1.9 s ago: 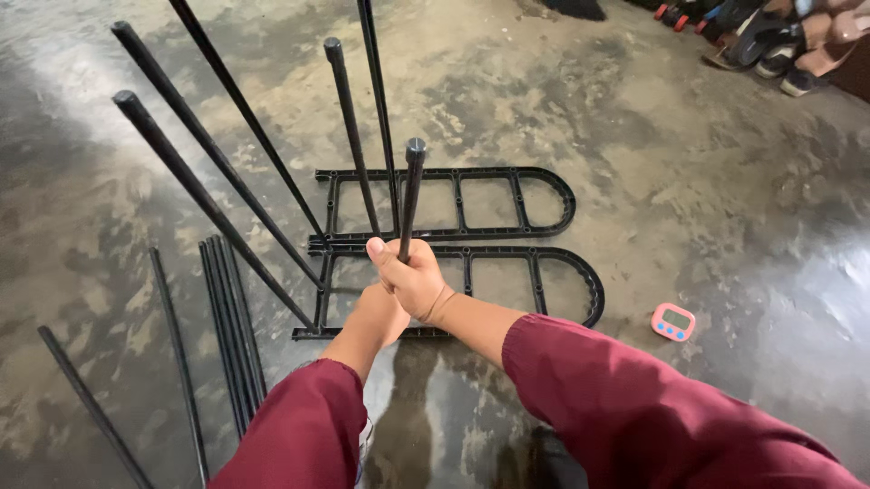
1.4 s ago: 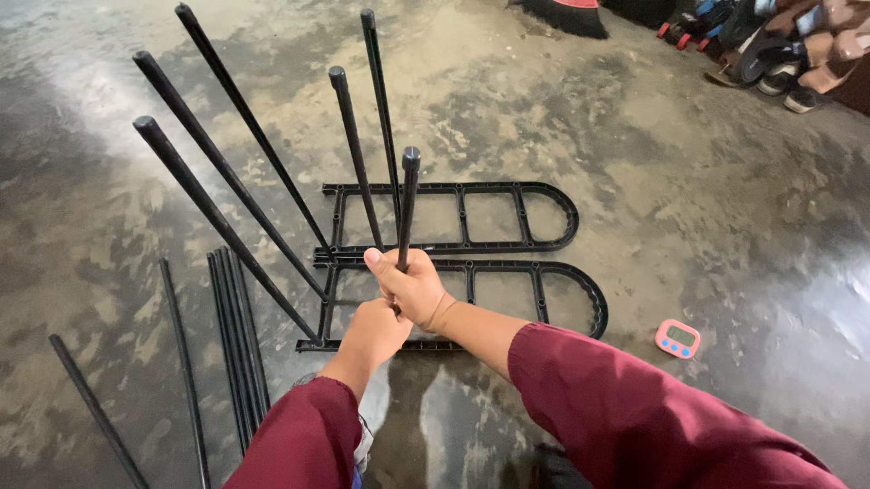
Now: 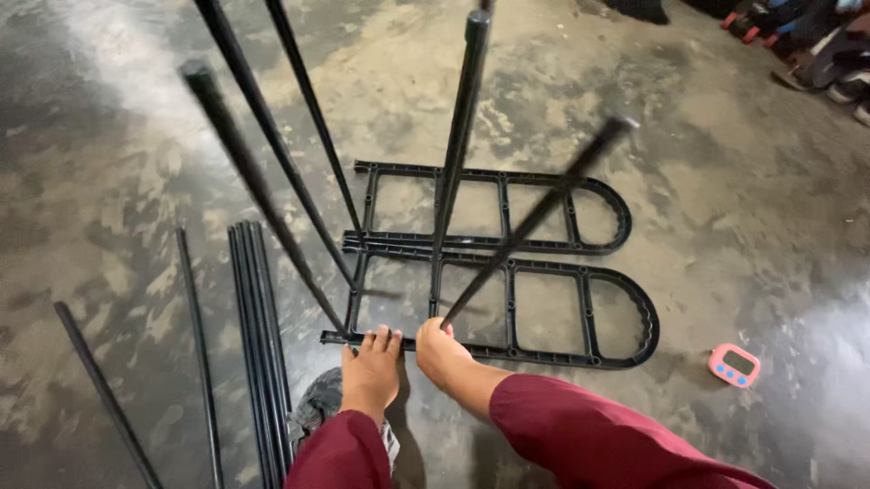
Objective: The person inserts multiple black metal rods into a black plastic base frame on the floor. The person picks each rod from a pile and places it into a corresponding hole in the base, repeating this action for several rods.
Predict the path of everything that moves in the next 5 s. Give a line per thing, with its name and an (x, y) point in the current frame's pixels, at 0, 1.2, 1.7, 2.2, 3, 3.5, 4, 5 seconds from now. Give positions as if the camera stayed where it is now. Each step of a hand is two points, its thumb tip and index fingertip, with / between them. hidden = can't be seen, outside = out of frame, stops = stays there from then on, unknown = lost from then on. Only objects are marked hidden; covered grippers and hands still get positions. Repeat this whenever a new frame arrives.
black metal rod: (530, 228) (511, 228) stops
black metal rod: (455, 156) (455, 156) (455, 156) (444, 144) (406, 139) (433, 142) (437, 163) (437, 163)
left hand: (386, 362)/(395, 332) (387, 360)/(394, 331) (390, 356)/(395, 332) (386, 364)/(394, 334) (387, 363)/(396, 332) (387, 358)/(394, 331) (383, 362)/(387, 327) (312, 412)/(302, 366)
right hand: (441, 359)/(446, 342) (435, 359)/(438, 338) (434, 406)/(432, 397) (403, 280)/(415, 280) (400, 274)/(426, 291) (406, 270)/(425, 290) (420, 293)/(440, 261) (346, 369)/(369, 346)

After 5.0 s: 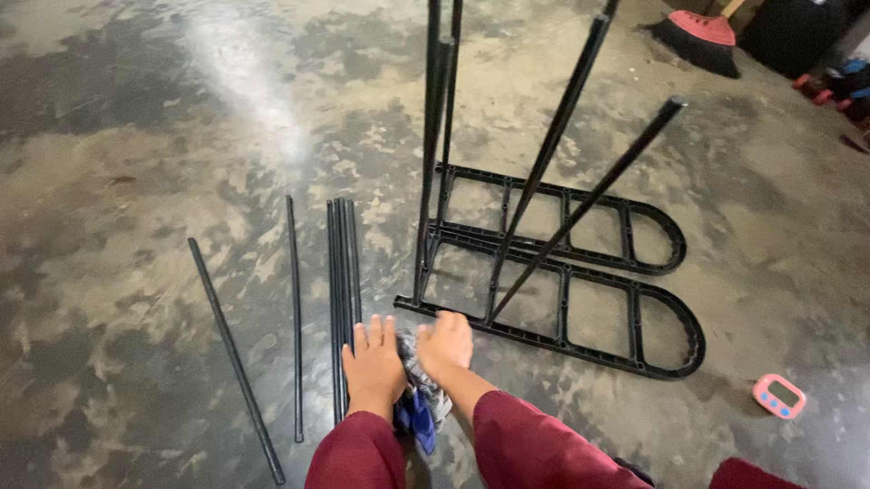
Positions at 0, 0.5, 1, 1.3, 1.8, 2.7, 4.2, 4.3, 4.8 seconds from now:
black metal rod: (585, 209) (585, 209) (585, 209) (585, 209) (585, 209) (585, 209) (582, 194) (572, 195) (513, 194)
black metal rod: (295, 319) (295, 319) (305, 305) (314, 289) (341, 173) (471, 140) (613, 205) stops
black plastic base frame: (555, 302) (555, 302) (555, 302) (555, 302) (555, 302) (555, 302) (558, 307) (553, 309) (536, 309)
left hand: (392, 355)/(388, 317) (339, 353)/(324, 326) (326, 373)/(322, 355) (337, 333)/(322, 339) (402, 306)/(382, 305) (524, 309)/(509, 298) (495, 265)/(483, 266) (484, 263)/(472, 265) (478, 296)/(439, 297)
right hand: (422, 328)/(442, 313) (350, 348)/(346, 310) (341, 346)/(337, 310) (342, 330)/(344, 297) (351, 250)/(352, 233) (510, 193)/(503, 192) (600, 234)/(595, 234) (598, 233)/(593, 234) (598, 225)/(596, 223)

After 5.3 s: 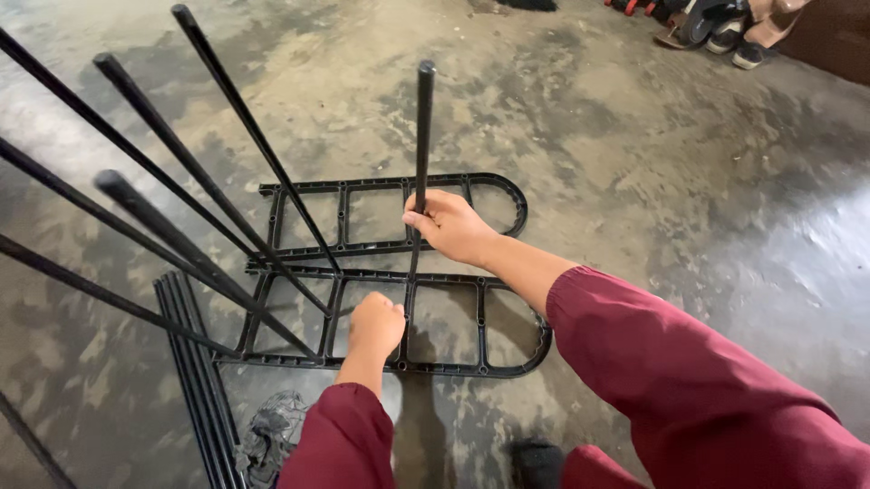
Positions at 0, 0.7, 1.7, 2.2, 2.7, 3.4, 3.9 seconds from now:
black metal rod: (421, 183) (422, 169) (397, 161) (401, 150) (398, 181) (399, 169) (414, 160)
left hand: (397, 306)/(388, 310) (429, 259)/(408, 234) (427, 226)/(425, 236) (408, 324)/(396, 300) (404, 324)/(405, 308) (419, 249)/(415, 248) (410, 252)/(409, 248)
right hand: (406, 219)/(411, 217) (409, 210)/(410, 209) (403, 207)/(402, 213) (402, 205)/(406, 216) (380, 216)/(405, 246) (385, 223)/(400, 239) (382, 199)/(406, 220)

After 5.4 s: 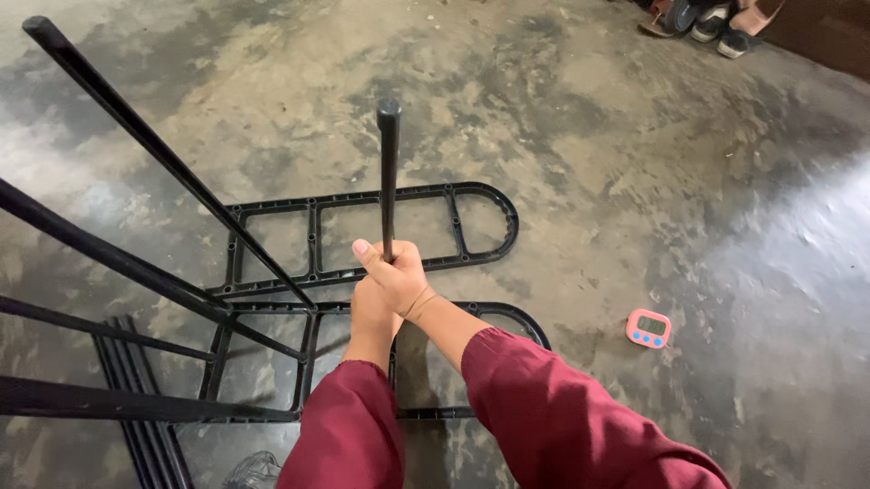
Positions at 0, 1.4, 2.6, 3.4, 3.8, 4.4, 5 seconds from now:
black metal rod: (147, 405) (147, 405) (186, 384) (155, 390) stops
black metal rod: hidden hidden hidden hidden (111, 479) (133, 469) outside
left hand: (403, 281)/(395, 276) (384, 331)/(357, 289) (245, 474)/(236, 442) outside outside outside (174, 466)/(183, 471)
right hand: (358, 246)/(389, 274) (365, 228)/(373, 251) (283, 433)/(298, 415) outside/(160, 466) outside/(172, 462) outside/(171, 458) outside/(63, 435)

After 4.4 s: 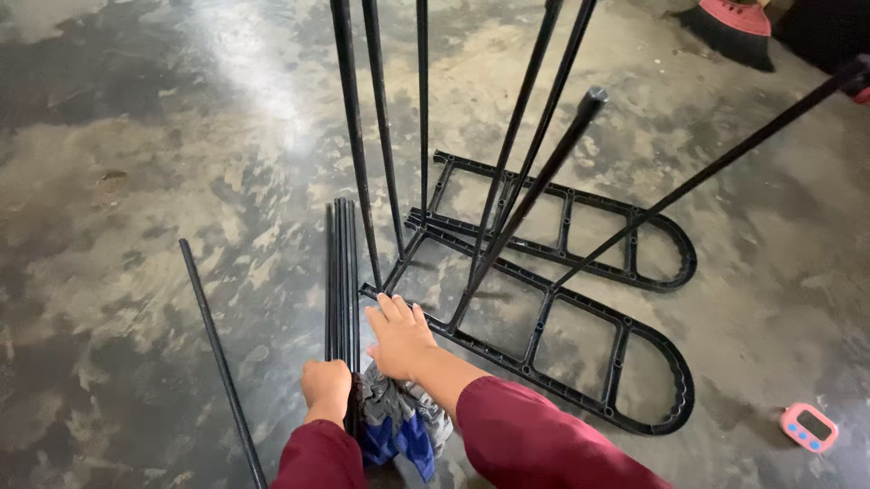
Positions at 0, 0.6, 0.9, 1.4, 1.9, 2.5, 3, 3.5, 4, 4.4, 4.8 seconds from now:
black metal rod: (707, 174) (707, 174) (707, 174) (707, 174) (707, 174) (707, 174) (707, 174) (679, 168) (668, 141) (676, 142) (714, 134)
black metal rod: (333, 306) (344, 181) (341, 181) (420, 165) (586, 157) (636, 206) (595, 194) (610, 205) (580, 178) (600, 191) (610, 193)
left hand: (331, 362)/(320, 365) (378, 313)/(375, 322) (388, 312)/(386, 320) (443, 298)/(442, 313) (577, 307)/(554, 308) (596, 280)/(578, 268) (580, 266)/(576, 263) (602, 264)/(590, 265) (584, 252)/(570, 252) (594, 256)/(582, 258) (595, 256)/(584, 257)
right hand: (371, 354)/(371, 309) (354, 286)/(367, 241) (346, 269)/(355, 245) (400, 188)/(408, 224) (573, 170)/(588, 231) (626, 191)/(621, 232) (593, 260)/(597, 228) (614, 232)/(622, 231) (605, 200)/(602, 200) (604, 201)/(602, 197) (620, 232)/(617, 203)

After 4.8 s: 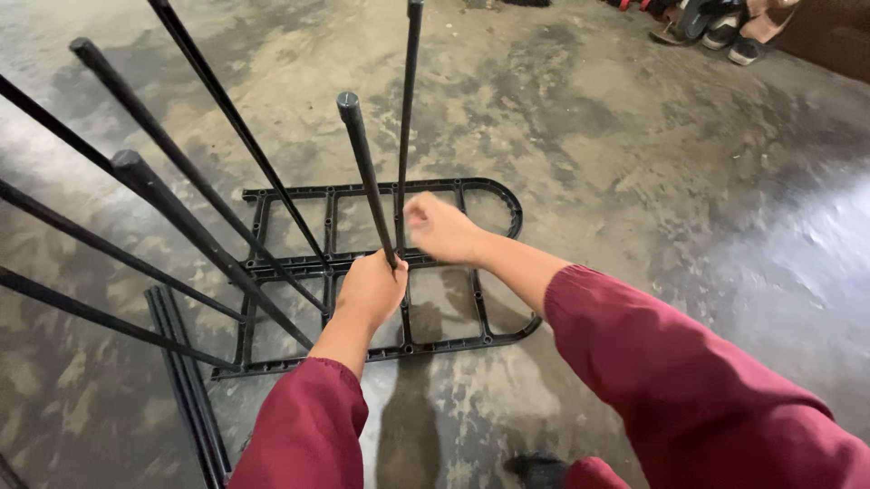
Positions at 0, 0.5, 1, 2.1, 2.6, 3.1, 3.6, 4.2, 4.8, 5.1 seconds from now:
black metal rod: (375, 204) (416, 205) (409, 203) (396, 202) (413, 200) (401, 192) (395, 191) (385, 189) stops
left hand: (401, 262)/(396, 263) (417, 266)/(418, 246) (423, 266)/(416, 245) (415, 275)/(405, 250) (420, 263)/(417, 246) (412, 267)/(409, 250) (402, 272)/(385, 243) (396, 302)/(362, 257) (332, 353)/(327, 316) (280, 406)/(246, 363)
right hand: (412, 232)/(402, 203) (371, 231)/(384, 265) (378, 224)/(381, 258) (367, 225)/(374, 261) (382, 221)/(384, 255) (373, 218)/(378, 252) (373, 214)/(380, 246) (376, 233)/(399, 226) (348, 330)/(367, 276) (289, 398)/(302, 334)

